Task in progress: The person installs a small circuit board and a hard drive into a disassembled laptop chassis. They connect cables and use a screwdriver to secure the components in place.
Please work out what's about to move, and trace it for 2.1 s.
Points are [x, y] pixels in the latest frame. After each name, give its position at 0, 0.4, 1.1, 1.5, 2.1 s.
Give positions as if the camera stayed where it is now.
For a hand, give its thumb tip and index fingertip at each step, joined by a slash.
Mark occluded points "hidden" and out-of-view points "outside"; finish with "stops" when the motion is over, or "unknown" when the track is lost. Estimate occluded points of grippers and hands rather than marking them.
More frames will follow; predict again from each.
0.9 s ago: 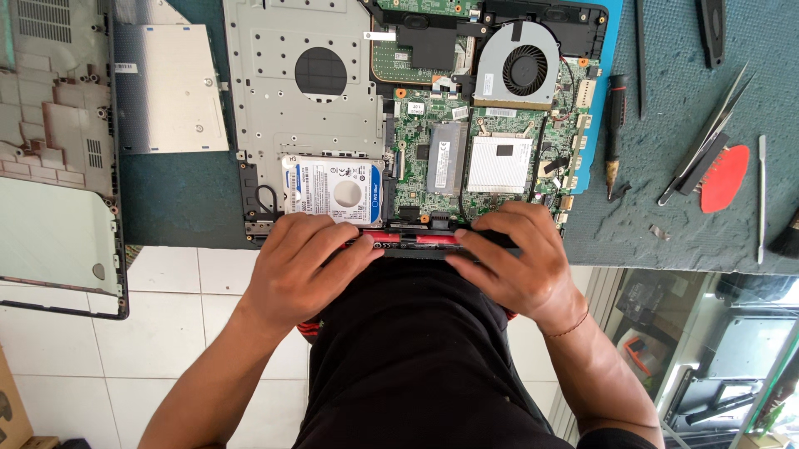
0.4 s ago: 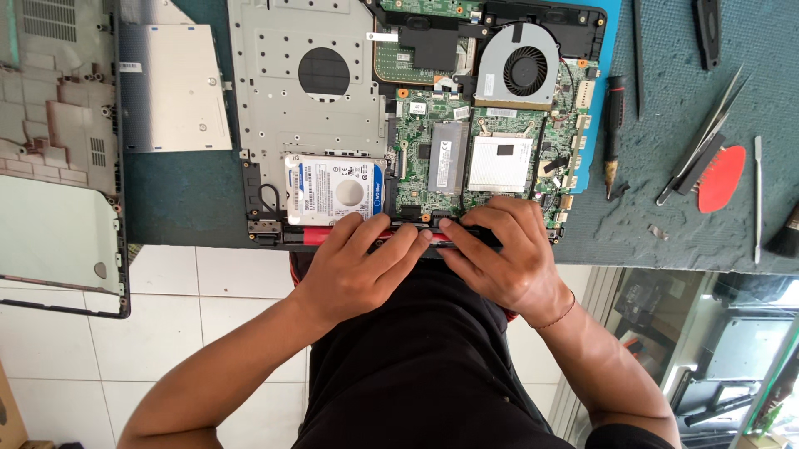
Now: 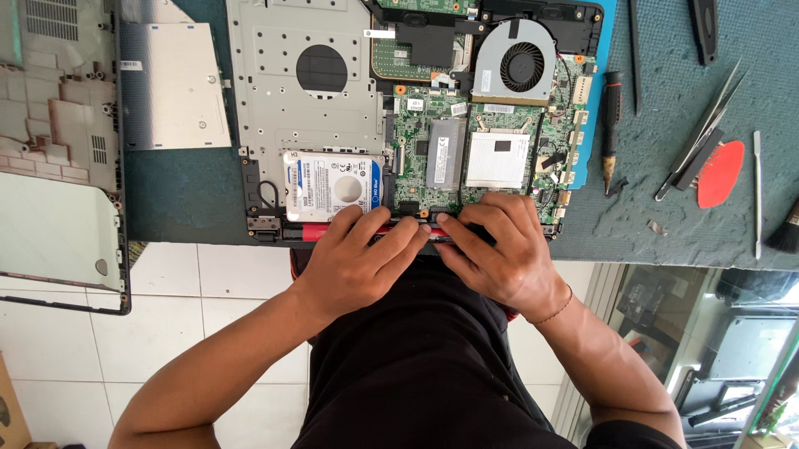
left hand: [417, 231]/[417, 233] [422, 234]/[418, 232] [314, 241]/[289, 219] [316, 242]/[285, 218] [319, 245]/[287, 216]
right hand: [438, 237]/[442, 222] [439, 237]/[444, 223] [457, 240]/[462, 241] [457, 238]/[461, 241] [513, 240]/[551, 212]

